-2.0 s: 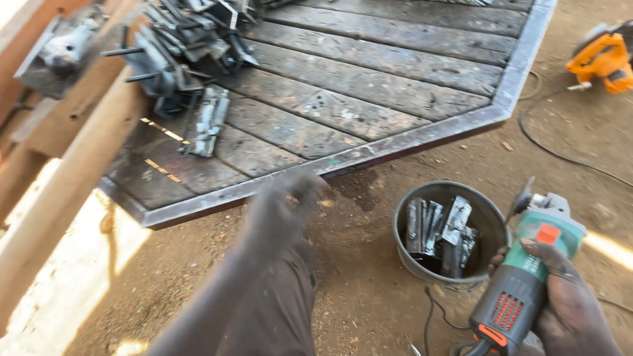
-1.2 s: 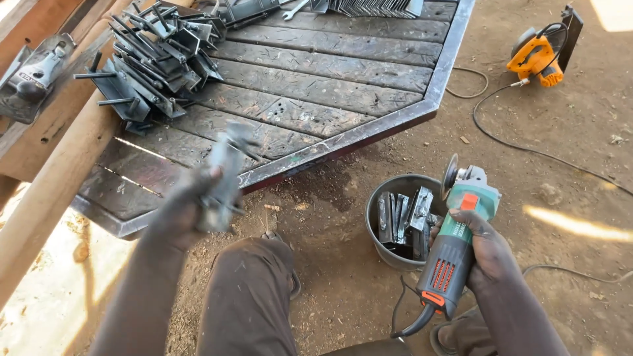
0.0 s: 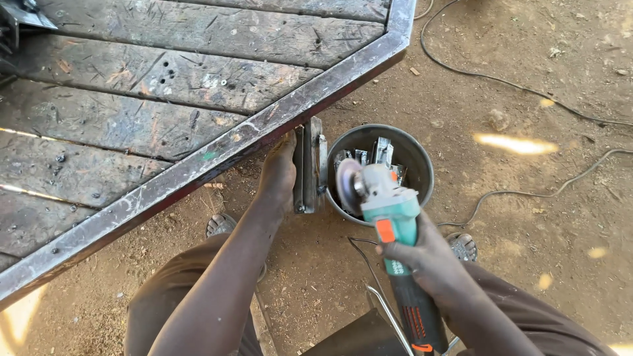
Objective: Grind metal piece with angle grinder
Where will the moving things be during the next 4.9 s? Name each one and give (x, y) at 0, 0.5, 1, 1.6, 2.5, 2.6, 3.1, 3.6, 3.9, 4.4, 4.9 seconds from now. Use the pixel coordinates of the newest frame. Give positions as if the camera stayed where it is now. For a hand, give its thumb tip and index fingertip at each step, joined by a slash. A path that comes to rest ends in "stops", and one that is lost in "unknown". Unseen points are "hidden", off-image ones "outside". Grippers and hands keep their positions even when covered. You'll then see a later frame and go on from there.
teal and black angle grinder: (398, 247) (385, 241) (391, 237) (389, 240) (389, 213) (396, 209) (391, 211) (393, 210) (425, 187) (434, 184) (423, 191)
welded metal bracket with bolts: (310, 166) (319, 176) (325, 179) (323, 181) (319, 182) (323, 185) (321, 182) (325, 180) (338, 192) (338, 192) (343, 196)
left hand: (291, 133)/(308, 147) (312, 145)/(327, 151) (319, 146)/(335, 156) (311, 144)/(329, 159) (312, 153)/(325, 159) (310, 157)/(323, 163) (318, 151)/(331, 160) (319, 148)/(332, 158) (336, 154)/(346, 167) (330, 159)/(335, 178) (349, 158)/(352, 176)
right hand: (375, 251)/(383, 214) (368, 260)/(373, 213) (366, 247)/(379, 203) (371, 248)/(378, 223) (383, 244)/(405, 200) (385, 241)/(408, 197) (387, 242)/(407, 196) (390, 243)/(407, 203) (404, 215)/(434, 187) (416, 212)/(445, 186) (411, 218)/(438, 193)

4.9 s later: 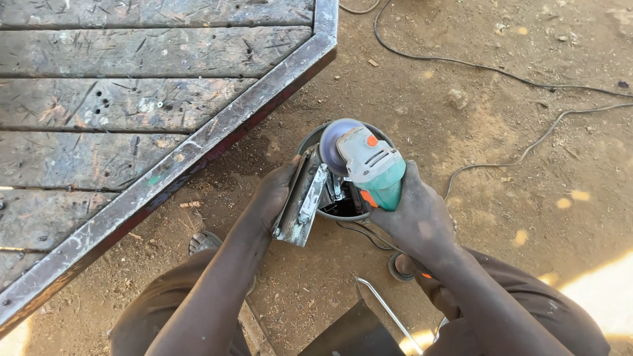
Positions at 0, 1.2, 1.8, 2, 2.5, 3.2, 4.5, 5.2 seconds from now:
teal and black angle grinder: (381, 180) (380, 178) (376, 182) (374, 183) (375, 182) (380, 181) (373, 180) (363, 193)
welded metal bracket with bolts: (302, 198) (311, 198) (312, 200) (309, 201) (310, 201) (305, 189) (310, 196) (275, 160)
left hand: (306, 159)/(312, 175) (309, 212)/(315, 183) (310, 211)/(315, 180) (311, 212)/(317, 187) (307, 211)/(315, 180) (312, 202)/(310, 172) (323, 202)/(316, 177) (262, 144)/(262, 163)
right hand: (372, 209)/(396, 180) (382, 214)/(400, 180) (383, 213)/(398, 177) (383, 214)/(395, 177) (384, 214)/(397, 178) (383, 217)/(401, 185) (377, 214)/(394, 180) (361, 225)/(381, 192)

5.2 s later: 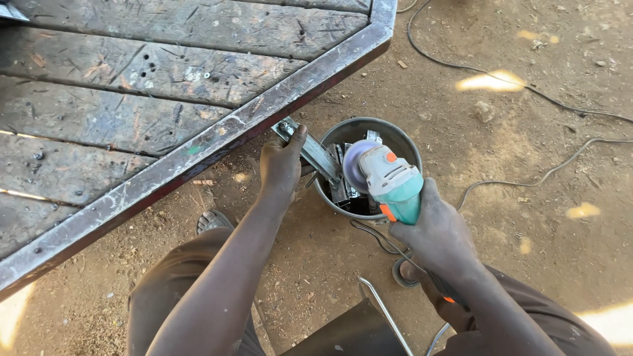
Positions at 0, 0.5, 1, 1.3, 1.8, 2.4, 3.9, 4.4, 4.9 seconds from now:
teal and black angle grinder: (399, 196) (391, 205) (397, 200) (398, 197) (398, 197) (394, 204) (417, 195) (415, 200) (390, 207)
welded metal bracket with bolts: (309, 150) (310, 150) (309, 150) (306, 153) (326, 155) (306, 154) (311, 143) (308, 134) (310, 146)
left hand: (299, 133)/(295, 152) (299, 132)/(301, 147) (292, 129)/(294, 142) (284, 133)/(286, 146) (312, 135)/(307, 153) (290, 129)/(292, 142) (281, 126)/(280, 134) (278, 115)/(288, 108) (294, 114)/(292, 120)
right hand: (394, 228)/(417, 197) (390, 237)/(406, 205) (392, 233)/(412, 197) (396, 229)/(419, 196) (399, 229)/(419, 193) (394, 238)/(412, 206) (409, 231)/(433, 198) (400, 230)/(423, 203) (391, 240)/(405, 207)

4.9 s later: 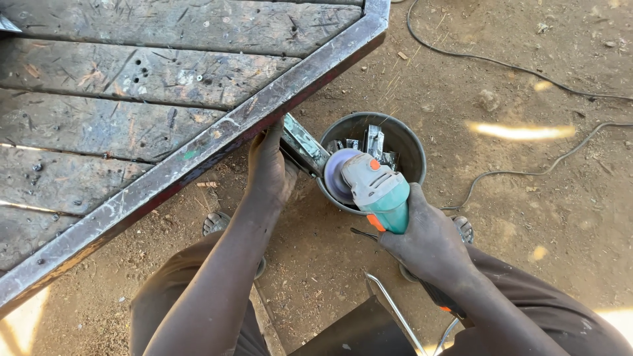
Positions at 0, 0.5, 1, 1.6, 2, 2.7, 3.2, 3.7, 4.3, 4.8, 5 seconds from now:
teal and black angle grinder: (385, 204) (382, 207) (386, 205) (399, 196) (403, 192) (418, 183) (412, 196) (418, 182) (424, 206) (426, 219) (417, 223)
welded metal bracket with bolts: (302, 145) (302, 144) (305, 145) (293, 149) (298, 154) (325, 183) (327, 162) (331, 193) (232, 249) (180, 298) (176, 296)
left hand: (283, 114)/(282, 119) (284, 112)/(284, 122) (287, 114)/(289, 124) (264, 120)/(269, 126) (267, 128)/(273, 131) (320, 147)/(330, 166) (293, 131)/(330, 140) (328, 159)/(332, 176) (217, 230)/(195, 222) (170, 299)/(143, 298) (188, 308)/(168, 275)
right hand: (386, 238)/(401, 204) (386, 242)/(402, 205) (388, 240)/(405, 204) (392, 230)/(415, 199) (389, 221)/(414, 193) (399, 206)/(429, 177) (392, 216)/(417, 187) (402, 208)/(432, 178) (401, 216)/(432, 177) (402, 230)/(427, 189) (398, 235)/(420, 195)

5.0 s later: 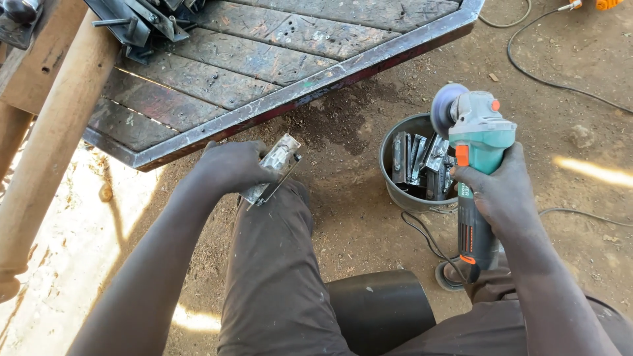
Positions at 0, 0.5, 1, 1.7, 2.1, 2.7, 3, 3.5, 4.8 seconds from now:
teal and black angle grinder: (477, 166) (489, 166) (491, 159) (465, 157) (463, 158) (460, 168) (459, 171) (456, 175) (464, 167)
welded metal bracket with bolts: (272, 170) (366, 142) (406, 145) (418, 121) (415, 115) (409, 109) (408, 108) (402, 109) (406, 140)
left hand: (280, 177)/(268, 158) (356, 132)/(355, 141) (398, 115)/(402, 126) (395, 94)/(402, 103) (390, 88)/(392, 95) (381, 83)/(382, 89) (390, 83)/(389, 87) (413, 101)/(406, 104) (403, 115)/(411, 127)
right hand: (456, 171)/(486, 145) (464, 170)/(495, 151) (465, 169)/(502, 158) (455, 179)/(483, 159) (458, 185)/(484, 163) (455, 195)/(479, 172) (454, 200)/(476, 176) (454, 200)/(476, 174) (454, 190)/(483, 163)

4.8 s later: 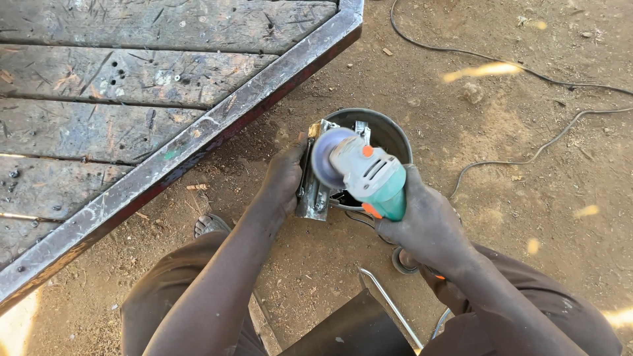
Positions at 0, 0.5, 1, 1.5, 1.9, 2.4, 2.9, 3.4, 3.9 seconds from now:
teal and black angle grinder: (381, 191) (374, 189) (370, 198) (408, 179) (414, 178) (448, 150) (454, 140) (420, 134) (408, 139)
welded metal bracket with bolts: (315, 173) (312, 169) (308, 164) (299, 212) (274, 258) (326, 171) (358, 149) (367, 152) (367, 152)
left hand: (303, 141)/(316, 153) (290, 141)/(309, 146) (286, 141)/(305, 147) (316, 226)/(300, 213) (278, 270)/(258, 252) (343, 159)/(330, 163) (357, 139)/(341, 140) (63, 121)/(78, 130) outside
right hand: (379, 222)/(398, 180) (375, 224)/(389, 179) (374, 228)/(387, 179) (393, 165)/(403, 151) (407, 154)/(405, 153) (448, 123)/(449, 125) (450, 112)/(448, 116) (420, 110)/(409, 121) (403, 117)/(401, 118)

